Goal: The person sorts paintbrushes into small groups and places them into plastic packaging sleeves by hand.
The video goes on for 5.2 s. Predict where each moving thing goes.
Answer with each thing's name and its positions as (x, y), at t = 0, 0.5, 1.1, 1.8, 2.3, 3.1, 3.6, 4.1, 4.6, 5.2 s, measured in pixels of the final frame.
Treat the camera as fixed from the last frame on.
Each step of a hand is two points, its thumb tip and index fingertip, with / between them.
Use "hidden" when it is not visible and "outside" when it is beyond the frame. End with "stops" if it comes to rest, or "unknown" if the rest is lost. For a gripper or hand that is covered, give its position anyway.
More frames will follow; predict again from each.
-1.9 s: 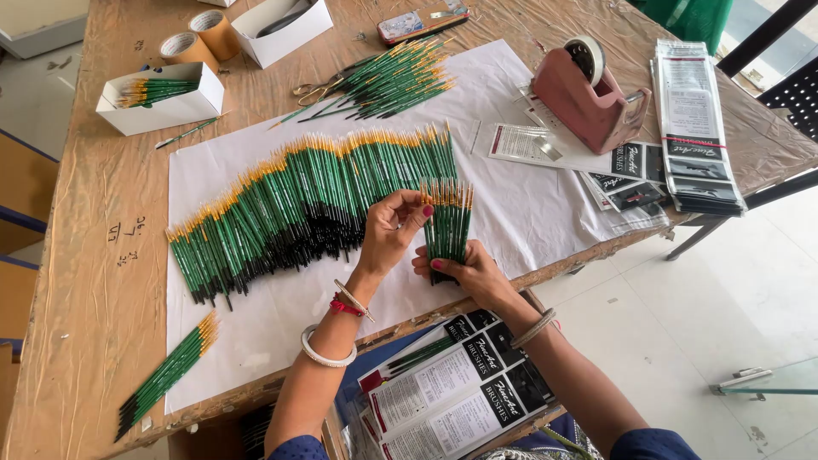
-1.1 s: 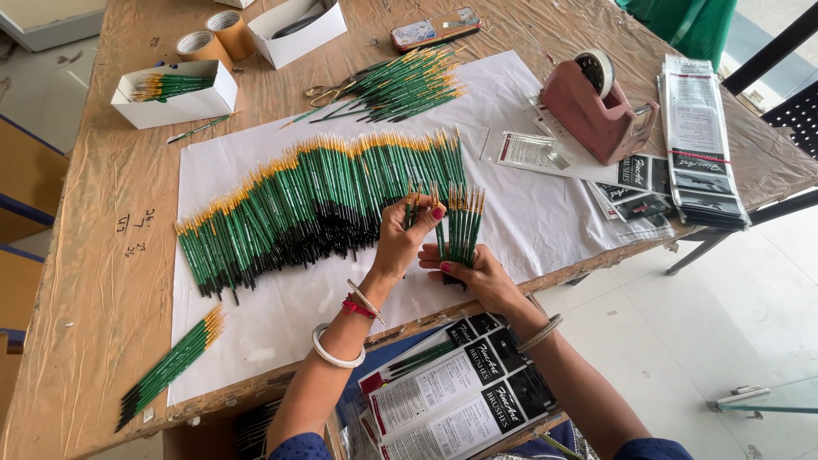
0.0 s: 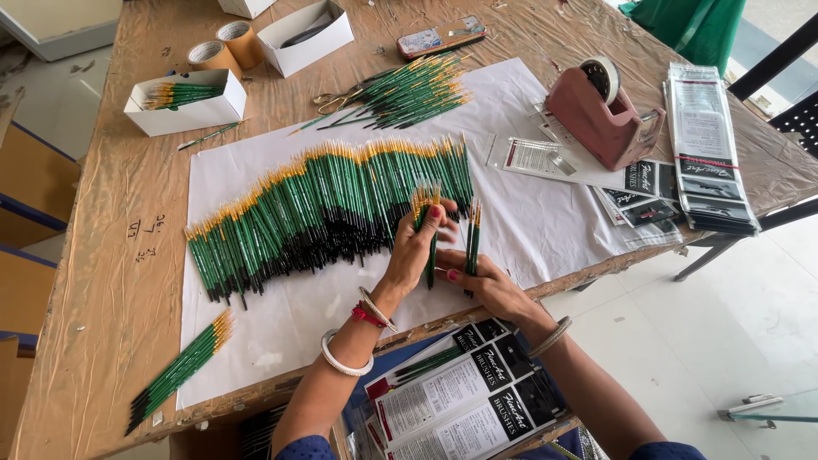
bunch of green paintbrushes: (428, 234) (406, 232) (275, 314) (282, 313) (278, 326) stops
bunch of green paintbrushes: hidden hidden hidden hidden (479, 159) (489, 150) (482, 155) (449, 110) (481, 227) (480, 239)
left hand: (438, 208)/(454, 215) (415, 209)/(422, 225) (314, 304)/(270, 308) (312, 305)/(279, 302) (507, 379)/(486, 357) (458, 427)/(450, 413) unknown
right hand: (449, 277)/(431, 255) (442, 274)/(422, 251) (456, 257)/(439, 254) (481, 169)/(487, 161) (470, 166)/(486, 162) (483, 165)/(490, 156) (479, 173)/(467, 166) (449, 136)/(441, 140) (469, 259)/(462, 266) (473, 277)/(471, 278)

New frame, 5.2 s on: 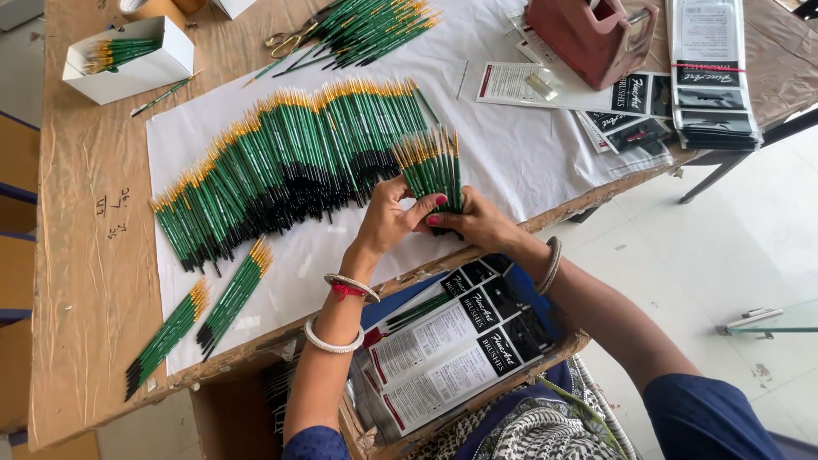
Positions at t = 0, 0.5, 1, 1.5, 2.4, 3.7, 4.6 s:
bunch of green paintbrushes: (432, 179) (432, 178) (429, 179) (426, 184) (429, 180) (428, 196) (431, 179)
left hand: (441, 199)/(441, 190) (444, 202)/(444, 194) (456, 210)/(457, 193) (460, 217)/(465, 187) (449, 190)/(447, 191) (328, 79)/(330, 54) (359, 104)/(381, 103)
right hand: (431, 220)/(430, 221) (430, 220)/(425, 218) (433, 224)/(426, 210) (435, 231)/(428, 228) (430, 228)/(423, 225) (426, 236)/(413, 231) (418, 218)/(409, 215)

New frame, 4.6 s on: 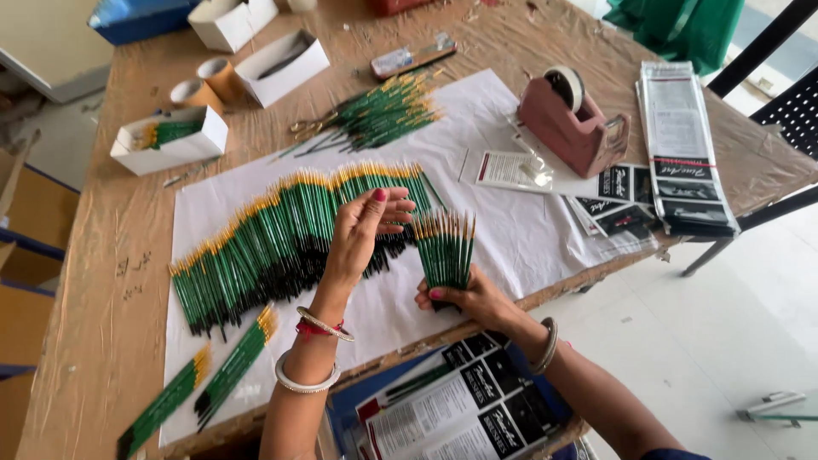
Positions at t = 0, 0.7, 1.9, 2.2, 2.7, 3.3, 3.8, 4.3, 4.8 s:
bunch of green paintbrushes: (445, 256) (445, 262) (442, 257) (438, 256) (426, 260) (337, 324) (314, 331) (301, 341) (312, 334)
bunch of green paintbrushes: hidden hidden hidden hidden hidden hidden hidden (445, 189) (487, 264)
left hand: (384, 192)/(403, 191) (430, 256)/(424, 250) (427, 241)/(430, 245) (449, 247)/(444, 241) (454, 252)/(453, 244) (363, 319)/(345, 325) (342, 337)/(309, 320) (334, 340)/(300, 323) (313, 322)/(329, 307)
right hand: (432, 291)/(424, 288) (435, 296)/(427, 292) (441, 292)/(424, 275) (445, 293)/(435, 285) (442, 298)/(427, 284) (452, 295)/(435, 293) (449, 173)/(467, 177) (435, 191)/(449, 186) (467, 279)/(455, 282)

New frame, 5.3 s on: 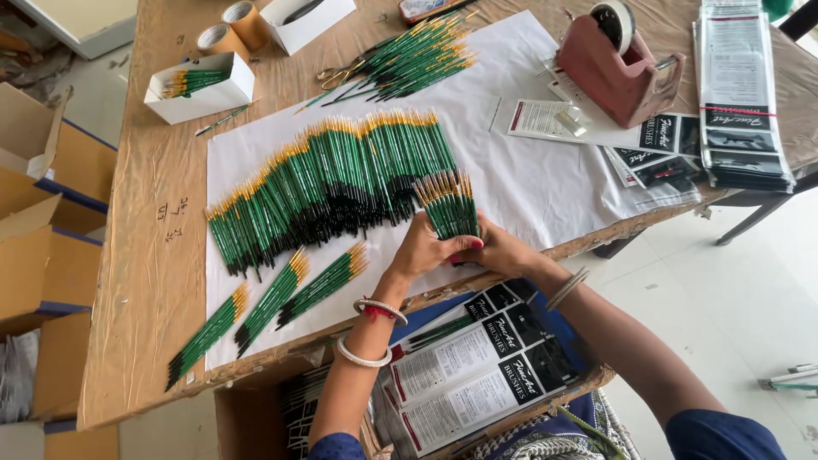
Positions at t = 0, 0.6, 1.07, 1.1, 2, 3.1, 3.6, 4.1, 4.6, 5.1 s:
bunch of green paintbrushes: (450, 213) (447, 214) (448, 213) (448, 213) (454, 215) (443, 217) (423, 217) (372, 270) (379, 269) (389, 255)
left hand: (479, 243)/(475, 230) (470, 238)/(480, 226) (464, 238)/(464, 203) (461, 237)/(457, 197) (394, 203)/(403, 194) (422, 190)/(426, 179) (423, 190)/(437, 196) (416, 242)/(408, 251) (432, 262)/(397, 256) (434, 263)/(402, 246)
right hand: (453, 250)/(443, 233) (450, 255)/(441, 230) (449, 254)/(441, 248) (447, 255)/(438, 251) (449, 251)/(434, 246) (454, 252)/(444, 235) (458, 254)/(443, 242) (455, 256)/(433, 234) (478, 203)/(470, 205) (463, 142)/(473, 133)

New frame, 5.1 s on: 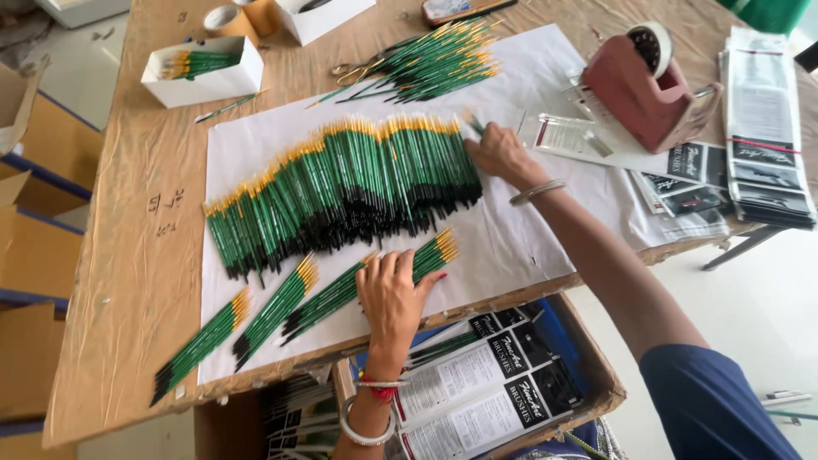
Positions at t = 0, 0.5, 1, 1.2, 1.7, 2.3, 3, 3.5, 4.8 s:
bunch of green paintbrushes: (415, 263) (392, 278) stops
bunch of green paintbrushes: hidden (467, 164) (498, 141) (551, 157) (527, 228) (531, 218) (516, 229) (521, 230) (495, 232)
left hand: (444, 271)/(411, 252) (362, 282)/(350, 272) (306, 326)/(300, 322) (300, 324)/(299, 325) (304, 325)/(296, 319) (215, 124)/(203, 111) (465, 256)/(458, 231) (397, 231)/(400, 218) (453, 208)/(464, 198)
right hand: (471, 148)/(481, 140) (452, 160)/(471, 151) (487, 145)/(500, 146) (530, 179)/(521, 163) (502, 254)/(489, 259) (503, 250)/(490, 249) (499, 268)/(485, 264) (497, 268)/(482, 258) (478, 270)/(467, 259)

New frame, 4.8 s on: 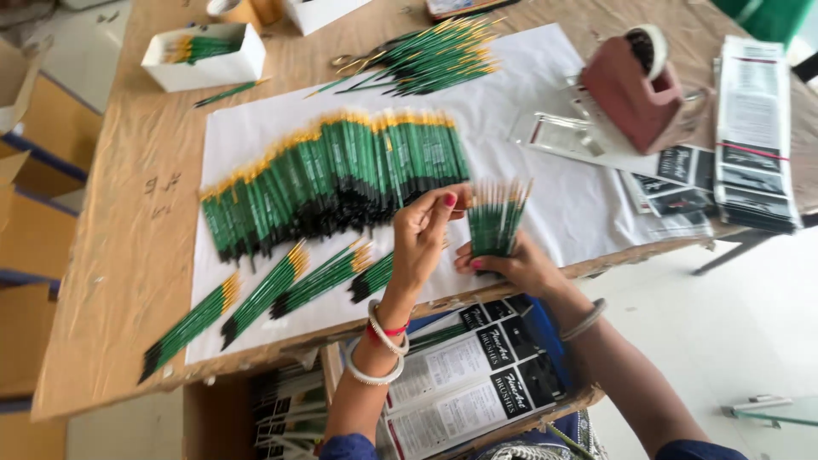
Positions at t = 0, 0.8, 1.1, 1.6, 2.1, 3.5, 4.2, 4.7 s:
bunch of green paintbrushes: (495, 224) (493, 220) (494, 218) (493, 216) (489, 246) (483, 213) (477, 212) (469, 214)
left hand: (452, 197)/(464, 188) (463, 194)/(474, 192) (486, 205)/(481, 204) (477, 201)/(477, 199) (421, 111)/(418, 108) (470, 194)/(473, 193) (485, 197)/(484, 193) (456, 182)/(465, 183)
right hand: (475, 260)/(465, 249) (470, 261)/(455, 243) (471, 258)/(461, 241) (472, 256)/(455, 235) (470, 265)/(458, 262) (469, 246)/(460, 231) (467, 252)/(457, 237) (472, 254)/(455, 231)

